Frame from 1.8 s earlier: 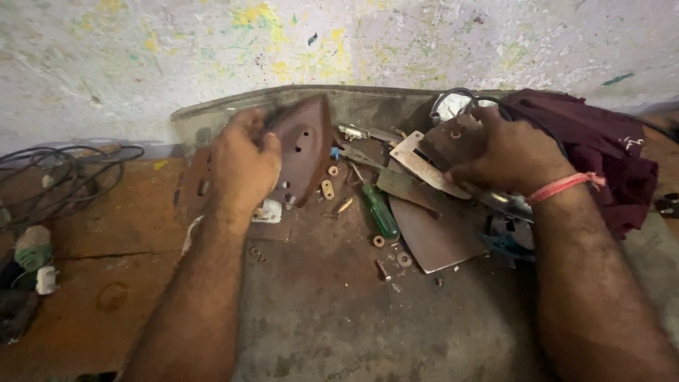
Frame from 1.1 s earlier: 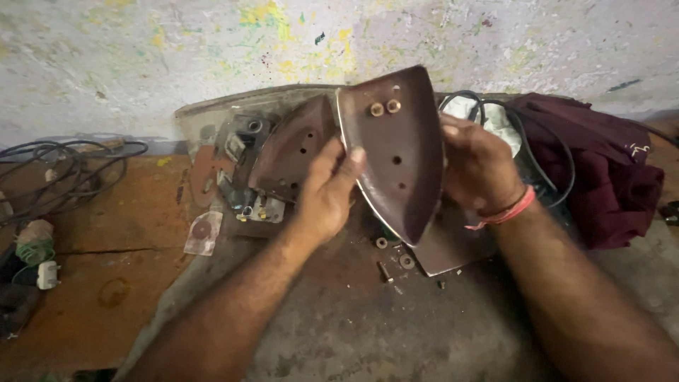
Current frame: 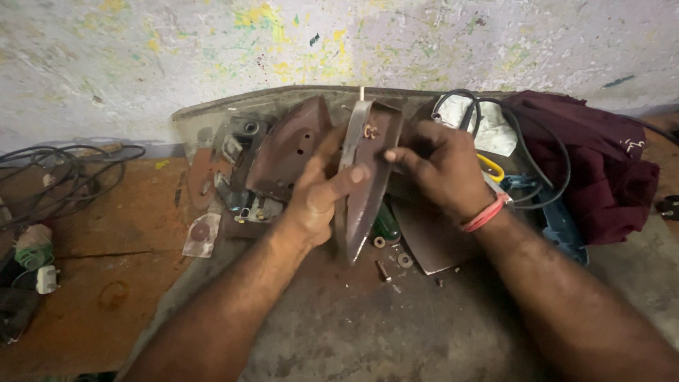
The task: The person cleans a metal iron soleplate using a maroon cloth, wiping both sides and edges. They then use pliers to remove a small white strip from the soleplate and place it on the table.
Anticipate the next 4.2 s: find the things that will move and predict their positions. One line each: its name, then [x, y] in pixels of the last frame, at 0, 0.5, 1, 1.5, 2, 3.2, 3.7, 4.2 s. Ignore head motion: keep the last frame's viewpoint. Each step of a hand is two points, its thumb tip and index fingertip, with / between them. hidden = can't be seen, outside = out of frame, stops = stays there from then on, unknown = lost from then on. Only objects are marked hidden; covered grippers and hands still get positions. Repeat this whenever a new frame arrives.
chrome iron shell with rusty inside: [368, 175] [376, 179] [373, 180] [309, 138] [306, 134] [334, 150] [342, 159] [335, 153]
blue-handled long-nose pliers: [349, 154] [349, 154] [349, 154] [349, 154] [349, 154] [447, 160] [430, 160] [399, 163]
small ceramic insulator bead: [373, 133] [357, 121] [336, 107] [308, 88] [303, 85] [338, 106] [350, 114] [341, 110]
left hand: [359, 177]/[356, 128] [390, 186]/[381, 142] [384, 184]/[380, 145] [285, 142]/[320, 109] [293, 141]/[302, 90] [321, 150]/[328, 104] [338, 158]/[342, 108] [327, 152]/[333, 108]
right hand: [391, 155]/[401, 146] [392, 148]/[390, 145] [400, 154]/[396, 141] [454, 113]/[459, 115] [401, 157]/[405, 132] [476, 91]/[463, 104] [425, 124]/[421, 122] [394, 185]/[387, 151]

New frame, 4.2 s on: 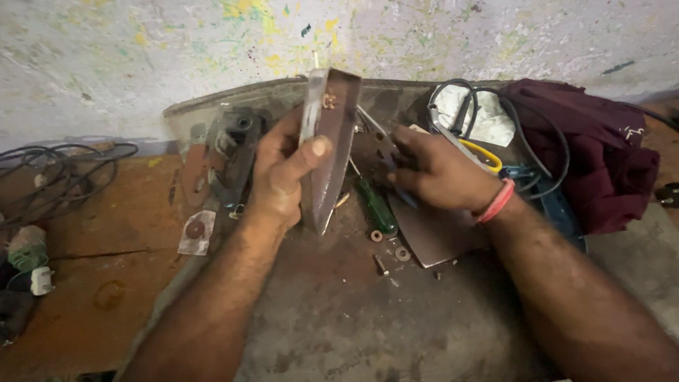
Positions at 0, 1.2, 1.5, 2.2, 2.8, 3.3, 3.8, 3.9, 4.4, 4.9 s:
blue-handled long-nose pliers: [395, 156] [415, 140] [413, 141] [413, 144] [413, 145] [417, 146] [416, 146] [417, 146] [416, 146] [401, 149]
left hand: [321, 146]/[327, 100] [343, 155]/[337, 109] [346, 156]/[338, 110] [350, 159]/[342, 111] [351, 157]/[344, 110] [354, 161]/[344, 112] [351, 160]/[341, 113] [352, 159]/[342, 113] [353, 161]/[345, 111] [338, 156]/[332, 115]
right hand: [391, 178]/[383, 144] [411, 164]/[427, 155] [407, 167]/[418, 157] [405, 165]/[419, 155] [405, 166]/[412, 160] [408, 166]/[416, 160] [408, 166]/[413, 158] [408, 165]/[412, 155] [405, 167]/[419, 162] [388, 174]/[403, 161]

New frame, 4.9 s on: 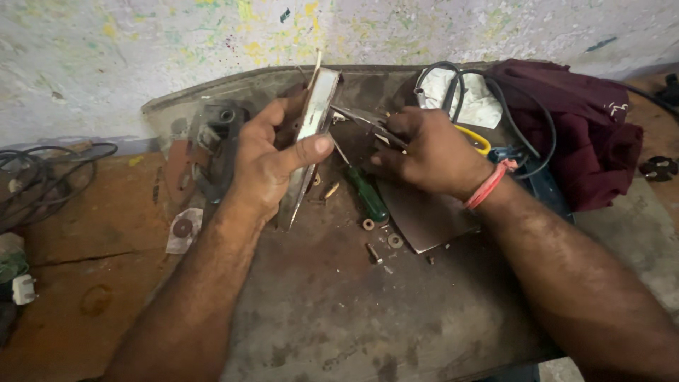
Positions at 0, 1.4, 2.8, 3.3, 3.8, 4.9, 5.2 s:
chrome iron shell with rusty inside: [310, 143] [312, 139] [323, 147] [323, 148] [339, 154] [343, 158] [343, 158]
blue-handled long-nose pliers: [388, 133] [391, 118] [405, 139] [403, 140] [419, 151] [427, 153] [427, 153]
left hand: [325, 144]/[317, 102] [321, 140]/[314, 96] [338, 154]/[330, 104] [329, 151]/[330, 101] [341, 157]/[343, 109] [347, 161]/[348, 114] [349, 162]/[352, 114]
right hand: [377, 160]/[392, 146] [380, 141]/[394, 128] [405, 156]/[408, 171] [417, 164]/[407, 171] [431, 173]/[429, 188] [433, 175]/[423, 177] [433, 173]/[424, 173]

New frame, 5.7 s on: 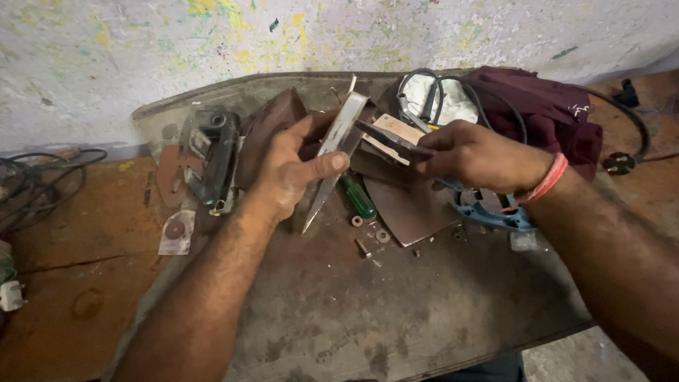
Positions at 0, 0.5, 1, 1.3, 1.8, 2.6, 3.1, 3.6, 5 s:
blue-handled long-nose pliers: [413, 152] [412, 151] [412, 152] [411, 152] [409, 154] [410, 160] [412, 159] [410, 161] [511, 156]
left hand: [338, 160]/[336, 122] [340, 160]/[339, 120] [338, 160]/[339, 119] [342, 156]/[330, 118] [339, 158]/[342, 126] [340, 150]/[339, 121] [344, 157]/[341, 122] [345, 155]/[336, 121] [336, 137]/[339, 123]
right hand: [421, 168]/[415, 172] [422, 168]/[413, 168] [422, 170]/[418, 176] [419, 170]/[409, 173] [402, 183]/[411, 177] [409, 174]/[417, 187] [409, 172]/[426, 190] [409, 175]/[414, 186] [447, 143]/[460, 141]

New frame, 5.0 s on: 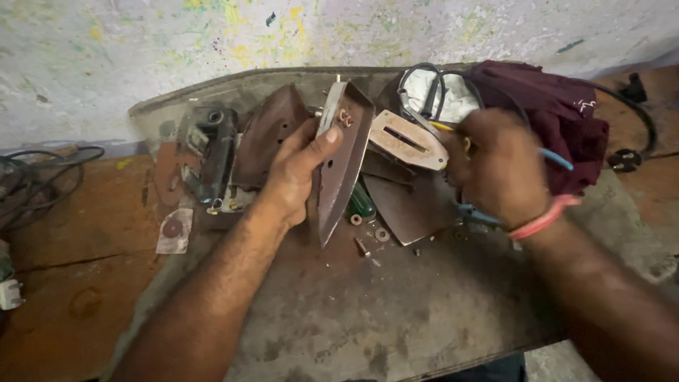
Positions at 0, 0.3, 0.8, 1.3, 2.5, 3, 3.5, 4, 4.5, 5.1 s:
chrome iron shell with rusty inside: [342, 159] [334, 157] [339, 160] [340, 162] [340, 166] [337, 166] [338, 166] [338, 166] [338, 166] [318, 145]
small ceramic insulator bead: [348, 121] hidden hidden hidden hidden hidden hidden hidden hidden [322, 103]
left hand: [334, 134]/[338, 119] [332, 133]/[340, 120] [344, 136]/[350, 123] [348, 141]/[351, 124] [349, 145]/[353, 127] [347, 145]/[353, 129] [348, 147]/[352, 128] [345, 148]/[344, 127] [346, 144]/[350, 131] [306, 122]/[311, 89]
right hand: [448, 140]/[462, 138] [350, 117]/[361, 117] [360, 126]/[367, 116] [368, 132]/[376, 120] [365, 135]/[371, 123] [364, 136]/[371, 125] [365, 138]/[369, 128] [365, 138]/[376, 131] [370, 137]/[370, 128] [356, 196]/[347, 190]

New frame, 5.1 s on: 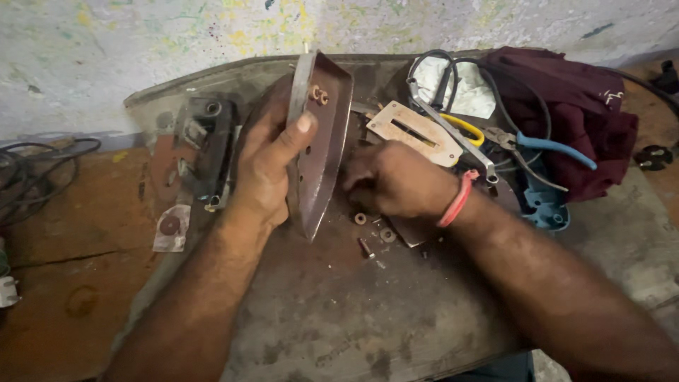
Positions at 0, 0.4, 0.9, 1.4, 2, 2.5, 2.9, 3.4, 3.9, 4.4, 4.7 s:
chrome iron shell with rusty inside: [318, 143] [343, 156] [363, 174] [367, 182] [392, 121] [355, 146] [333, 160] [346, 157] [360, 138] [360, 131] [360, 132]
blue-handled long-nose pliers: [527, 146] [527, 146] [527, 146] [527, 146] [527, 146] [527, 146] [528, 146] [529, 147] [440, 172] [419, 173] [417, 172]
small ceramic insulator bead: [324, 98] [350, 110] [351, 129] [352, 136] [323, 171] hidden hidden hidden hidden hidden hidden
left hand: [305, 120]/[311, 82] [299, 118]/[330, 100] [317, 124]/[262, 74] [355, 145]/[350, 125] [327, 178]/[319, 162] [337, 129]/[313, 71] [309, 118]/[319, 101] [323, 122]/[314, 57] [340, 136]/[343, 80] [343, 138]/[345, 87] [344, 140]/[346, 88]
right hand: [359, 197]/[350, 190] [367, 130]/[360, 118] [373, 136]/[360, 131] [373, 147]/[361, 122] [430, 90]/[418, 90] [384, 121]/[374, 97] [438, 104]/[459, 82] [525, 161]/[538, 154] [450, 194]/[456, 192] [426, 179]/[429, 205] [427, 173]/[426, 200]

